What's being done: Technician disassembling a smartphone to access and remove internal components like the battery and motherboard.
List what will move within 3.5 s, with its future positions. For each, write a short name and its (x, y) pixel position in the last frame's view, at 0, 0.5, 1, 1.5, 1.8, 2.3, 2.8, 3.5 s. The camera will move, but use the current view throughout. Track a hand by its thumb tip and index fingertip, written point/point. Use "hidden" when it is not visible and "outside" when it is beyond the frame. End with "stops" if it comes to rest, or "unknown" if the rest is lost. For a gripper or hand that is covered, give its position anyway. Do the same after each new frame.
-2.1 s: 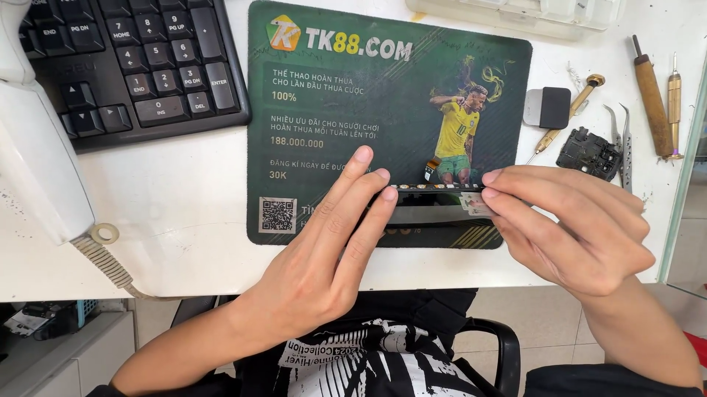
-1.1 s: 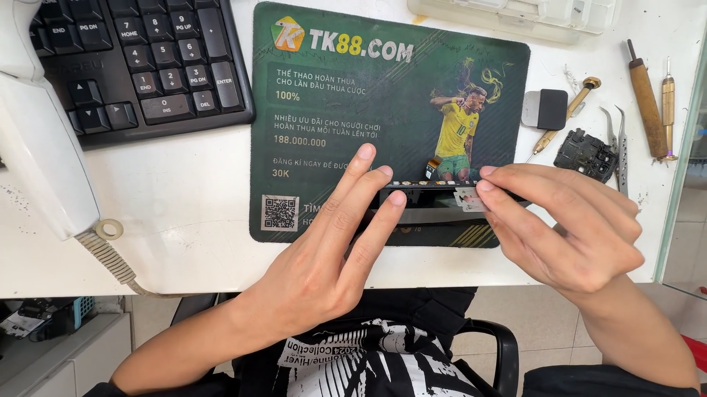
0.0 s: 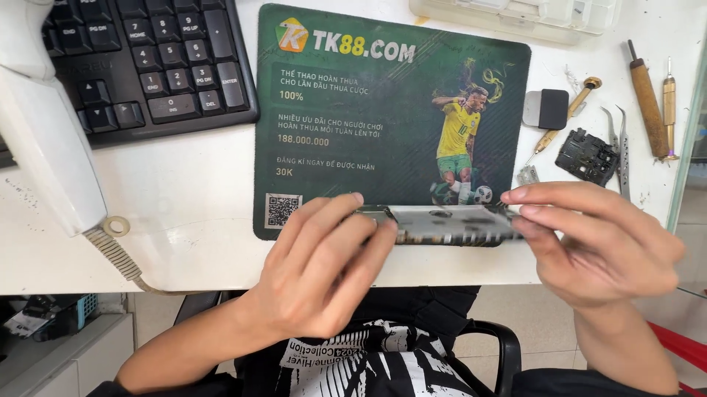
double-edge razor blade: (513, 205) (519, 159) (521, 141) stops
left hand: (378, 229)/(385, 227) (371, 215)/(410, 197) (407, 246)/(408, 176) (410, 241)/(406, 174) (415, 240)/(404, 177) (411, 240)/(405, 177) (411, 237)/(403, 179) (410, 241)/(384, 209)
right hand: (518, 217)/(527, 205) (507, 171)/(531, 141) (435, 212)/(426, 201) (406, 204)/(415, 211) (415, 229)/(418, 230) (411, 215)/(420, 222) (411, 217)/(413, 217) (406, 218)/(421, 226)

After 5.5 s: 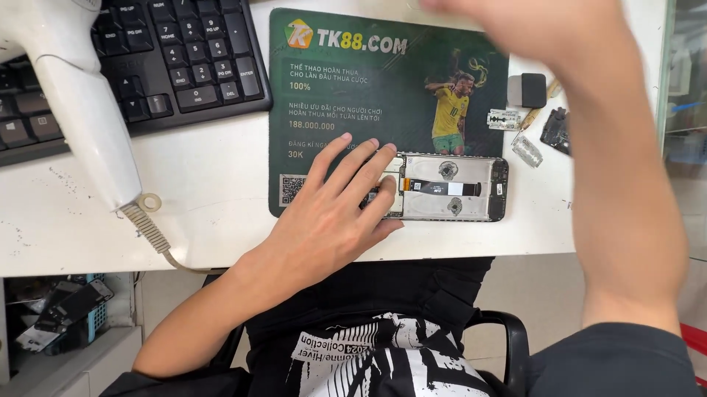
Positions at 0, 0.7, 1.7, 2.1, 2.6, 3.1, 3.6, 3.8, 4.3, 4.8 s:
opened smartphone: (425, 186) (429, 183) (427, 180) (426, 183) (428, 183) (442, 185) (442, 187) (439, 183) (448, 180) (447, 180)
left hand: (401, 218)/(381, 191) (406, 213)/(403, 174) (409, 206)/(405, 171) (404, 210)/(403, 170) (422, 216)/(412, 161) (428, 209)/(429, 169) (423, 216)/(429, 164) (403, 220)/(402, 180) (416, 207)/(419, 198) (411, 187)/(409, 184)
right hand: (433, 38)/outside (449, 223)/(448, 165) (448, 222)/(450, 170) (447, 223)/(452, 172) (446, 224)/(446, 177) (466, 218)/(464, 187) (457, 217)/(448, 192) (448, 204)/(433, 191) (458, 197)/(448, 191) (465, 219)/(448, 189)

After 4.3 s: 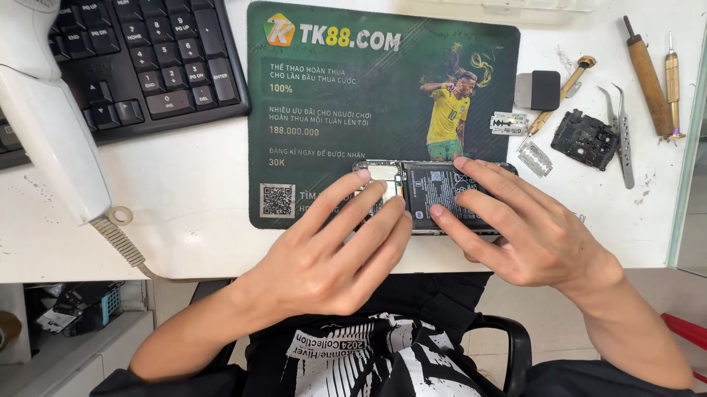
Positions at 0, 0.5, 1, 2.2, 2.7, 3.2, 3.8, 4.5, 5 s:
opened smartphone: (435, 197) (434, 197) (433, 197) (430, 185) (432, 185) (440, 192) (445, 186) (435, 179) (440, 178)
black phone battery: (453, 198) (451, 198) (450, 196) (441, 179) (442, 179) (449, 186) (455, 180) hidden hidden
left hand: (393, 232)/(400, 218) (389, 208)/(391, 201) (387, 205)/(393, 209) (382, 179)/(389, 196) (387, 174)/(387, 196) (385, 192)/(392, 203) (386, 187)/(392, 202) (396, 155)/(380, 180) (401, 157)/(385, 160)
right hand: (449, 213)/(437, 206) (454, 239)/(438, 205) (472, 227)/(449, 202) (451, 200)/(454, 201) (449, 198)/(454, 196) (443, 211)/(455, 216) (446, 208)/(458, 213) (449, 172)/(455, 177) (449, 150)/(453, 165)

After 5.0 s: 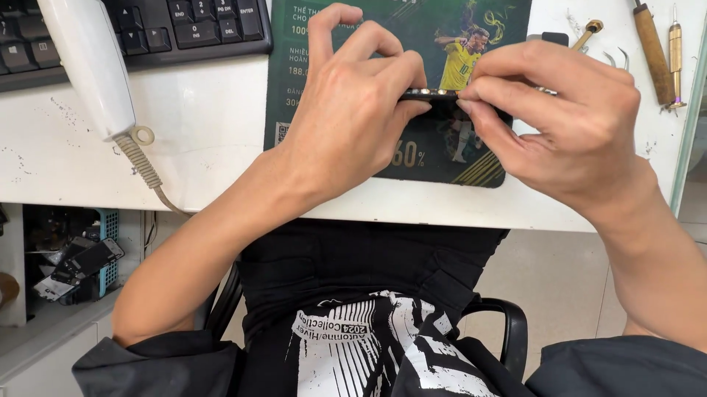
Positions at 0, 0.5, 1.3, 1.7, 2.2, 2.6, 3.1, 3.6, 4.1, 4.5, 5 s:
opened smartphone: (458, 110) (462, 113) (461, 114) (462, 114) (463, 114) (464, 101) (465, 97) (465, 101) (464, 96) (455, 90) (450, 103)
black plastic motherboard cover: hidden hidden hidden hidden hidden (590, 102) (593, 103) (598, 104) (614, 108) stops
curved metal tweezers: (619, 58) (619, 58) (619, 58) (619, 58) (619, 58) (619, 58) (638, 84) (644, 79) (658, 90) stops
left hand: (421, 95)/(407, 90) (418, 99)/(408, 95) (416, 96)/(408, 95) (417, 97)/(409, 94) (417, 97)/(410, 94) (423, 93)/(412, 84) (424, 87)/(410, 81) (418, 94)/(409, 87) (419, 85)/(407, 78) (416, 73)/(403, 72) (417, 82)/(398, 84)
right hand: (468, 80)/(472, 96) (467, 81)/(471, 97) (466, 82)/(470, 95) (468, 84)/(469, 98) (471, 85)/(473, 94) (603, 89)/(624, 69) (625, 105)/(633, 93) (634, 92)/(655, 76) (575, 94)/(583, 76) (531, 93)/(544, 69) (527, 110)/(530, 86)

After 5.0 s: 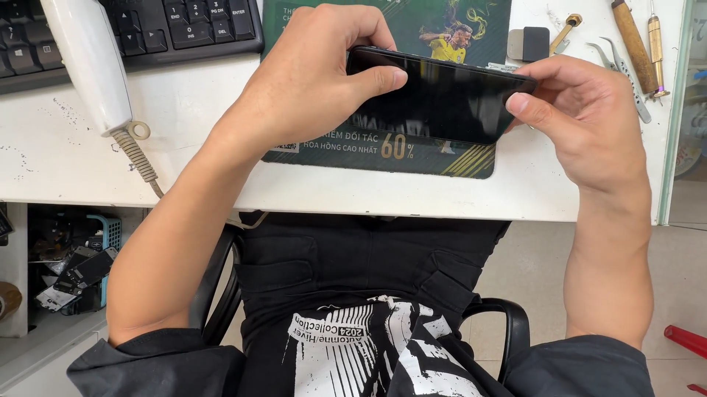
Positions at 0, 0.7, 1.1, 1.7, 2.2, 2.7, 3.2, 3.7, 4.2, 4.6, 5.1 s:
opened smartphone: (435, 95) (438, 114) (440, 118) (431, 166) (416, 179) (413, 174) (412, 172) (413, 166) (427, 97) (413, 126) (404, 121)
black phone battery: hidden hidden hidden hidden hidden hidden hidden hidden (442, 92) (436, 121) (421, 115)
left hand: (400, 73)/(382, 76) (399, 81)/(378, 88) (403, 89)/(378, 99) (389, 135)/(366, 143) (374, 149)/(349, 156) (373, 144)/(348, 151) (375, 142)/(349, 149) (377, 132)/(359, 147) (394, 88)/(371, 111) (390, 173)/(367, 97) (380, 168)/(359, 96)
right hand: (511, 101)/(514, 79) (529, 112)/(520, 94) (539, 123)/(534, 95) (557, 162)/(529, 150) (556, 170)/(518, 163) (549, 163)/(512, 159) (541, 157)/(502, 155) (535, 145)/(497, 147) (519, 123)/(513, 101) (499, 136)/(495, 135) (384, 102)/(388, 103)

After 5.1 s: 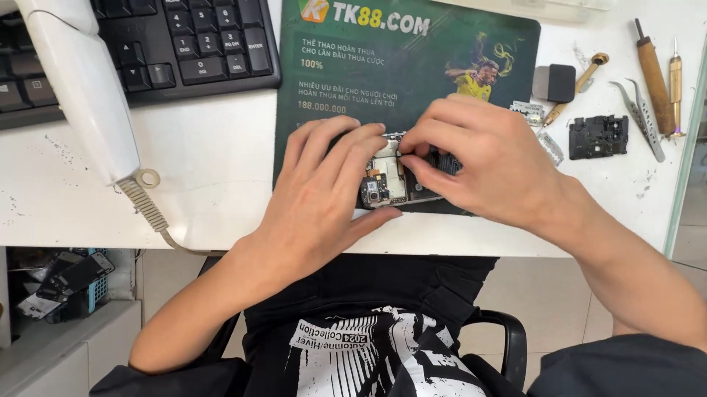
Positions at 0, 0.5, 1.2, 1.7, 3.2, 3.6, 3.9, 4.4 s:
black phone battery: (444, 163) (430, 158) (465, 136) (443, 161) (443, 163) (443, 165) (437, 169) (440, 171)
right hand: (405, 149)/(410, 150) (405, 138)/(410, 161) (406, 136)/(414, 172) (413, 169)/(412, 159) (413, 203)/(416, 134) (443, 204)/(426, 141) (453, 204)/(434, 143) (460, 208)/(445, 135)

